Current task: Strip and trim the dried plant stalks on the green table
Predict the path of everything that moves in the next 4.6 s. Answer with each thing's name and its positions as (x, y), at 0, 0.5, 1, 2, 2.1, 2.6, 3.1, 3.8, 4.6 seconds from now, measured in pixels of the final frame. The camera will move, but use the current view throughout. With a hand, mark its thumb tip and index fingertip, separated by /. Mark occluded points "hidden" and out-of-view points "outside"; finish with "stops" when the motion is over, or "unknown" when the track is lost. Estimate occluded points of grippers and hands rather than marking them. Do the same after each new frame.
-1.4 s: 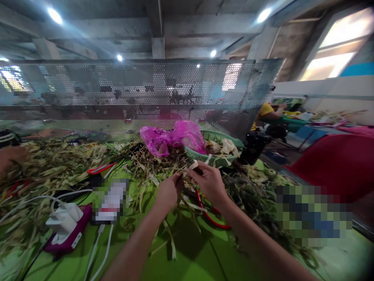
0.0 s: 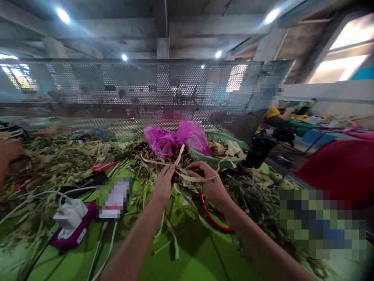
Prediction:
dried plant stalk with pale leaves: (176, 167) (181, 171) (183, 172) (180, 174) (177, 171) (177, 171) (175, 171) (171, 174) (179, 173)
left hand: (177, 165)/(179, 167) (184, 169)/(186, 175) (185, 170)/(192, 176) (186, 175)/(185, 179) (181, 170)/(183, 171) (178, 166)/(184, 168) (179, 168)/(180, 167) (180, 170)/(179, 172) (186, 176)/(187, 177)
right hand: (188, 172)/(188, 170) (189, 170)/(186, 171) (190, 169)/(189, 179) (183, 184)/(180, 184) (188, 178)/(183, 177) (186, 177)/(183, 175) (187, 178)/(182, 176) (183, 186)/(172, 183) (184, 179)/(183, 179)

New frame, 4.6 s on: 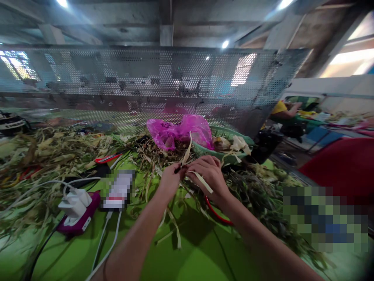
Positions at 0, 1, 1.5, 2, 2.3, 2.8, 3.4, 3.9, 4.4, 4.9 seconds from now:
dried plant stalk with pale leaves: (183, 166) (186, 165) (180, 166) (177, 163) (175, 162) (180, 166) (188, 165) (190, 167) (184, 167) (184, 169)
left hand: (190, 169)/(191, 171) (192, 170)/(190, 165) (185, 167)/(184, 163) (182, 165)/(181, 161) (179, 162)/(177, 161) (186, 170)/(184, 171) (194, 174)/(197, 173) (193, 170)/(196, 167) (190, 173)/(183, 171) (184, 179)/(186, 170)
right hand: (188, 172)/(187, 173) (191, 166)/(192, 167) (189, 171)/(189, 169) (188, 175)/(186, 175) (188, 170)/(183, 168) (189, 172)/(182, 170) (193, 167)/(190, 163) (194, 163)/(192, 163) (191, 169)/(188, 165) (190, 171)/(189, 171)

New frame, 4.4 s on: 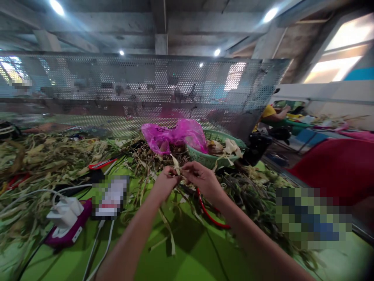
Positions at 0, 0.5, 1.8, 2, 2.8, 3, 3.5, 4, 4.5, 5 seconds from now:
left hand: (184, 178)/(177, 176) (178, 183)/(180, 174) (181, 177)/(181, 172) (182, 177)/(181, 172) (185, 179)/(182, 176) (184, 175)/(181, 177) (188, 176)/(185, 177) (178, 171)/(182, 169) (180, 171)/(184, 165) (176, 177)/(183, 174)
right hand: (184, 173)/(182, 170) (183, 175)/(183, 175) (189, 175)/(187, 177) (189, 175)/(186, 177) (186, 176)/(181, 174) (185, 174)/(183, 170) (186, 173)/(184, 172) (180, 175)/(183, 178) (182, 174)/(183, 172) (186, 171)/(187, 170)

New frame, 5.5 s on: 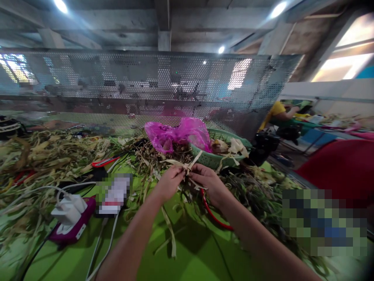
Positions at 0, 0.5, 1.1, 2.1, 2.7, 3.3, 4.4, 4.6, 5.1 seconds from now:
dried plant stalk with pale leaves: (186, 169) (183, 168) (185, 168) (193, 174) (187, 168) (190, 166) (183, 169) (188, 171) (186, 171)
left hand: (187, 173)/(192, 175) (180, 175)/(187, 166) (188, 168)/(188, 171) (196, 188)/(201, 189) (188, 174)/(193, 169) (187, 179)/(194, 167) (184, 172)/(186, 169) (187, 173)/(191, 172) (188, 173)/(191, 176)
right hand: (187, 173)/(188, 171) (187, 176)/(186, 168) (192, 166)/(189, 167) (189, 171)/(192, 175) (188, 170)/(188, 177) (194, 165)/(192, 169) (186, 175)/(188, 178) (193, 165)/(192, 167) (191, 165)/(194, 173)

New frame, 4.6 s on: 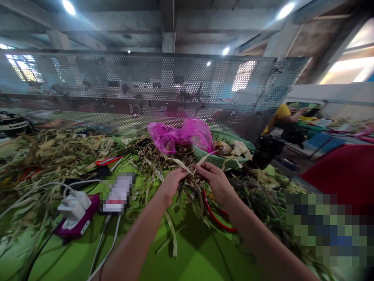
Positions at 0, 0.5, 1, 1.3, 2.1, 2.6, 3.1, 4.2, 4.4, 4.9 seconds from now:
left hand: (190, 174)/(194, 173) (191, 174)/(194, 177) (192, 185)/(193, 187) (184, 169)/(188, 171) (187, 173)/(187, 171) (185, 172)/(184, 175) (185, 175)/(187, 174) (191, 172)/(191, 173) (190, 171)/(190, 171) (186, 169)/(183, 172)
right hand: (196, 166)/(194, 168) (194, 167)/(196, 174) (185, 170)/(186, 172) (193, 167)/(195, 170) (188, 173)/(189, 176) (188, 172)/(188, 176) (187, 173)/(188, 176) (191, 170)/(185, 167) (192, 174)/(184, 170) (191, 174)/(186, 170)

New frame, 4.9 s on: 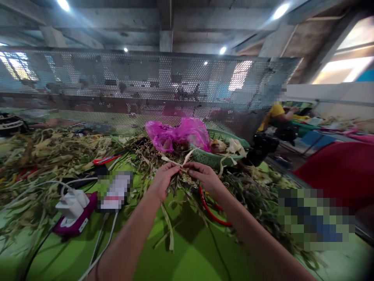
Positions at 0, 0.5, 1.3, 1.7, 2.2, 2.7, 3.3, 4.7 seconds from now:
dried plant stalk with pale leaves: (182, 167) (188, 172) (181, 166) (181, 166) (180, 165) (178, 166) (185, 166) (188, 173)
left hand: (182, 166)/(180, 169) (192, 174)/(193, 178) (183, 167)/(181, 167) (183, 167)/(182, 166) (181, 166)/(180, 166) (180, 166)/(180, 167) (186, 167)/(185, 168) (194, 184)/(196, 187)
right hand: (187, 171)/(183, 167) (190, 169)/(191, 171) (186, 171)/(188, 173) (185, 174)/(188, 178) (184, 180)/(188, 184) (184, 189)/(188, 192) (187, 170)/(187, 169) (189, 172)/(189, 173)

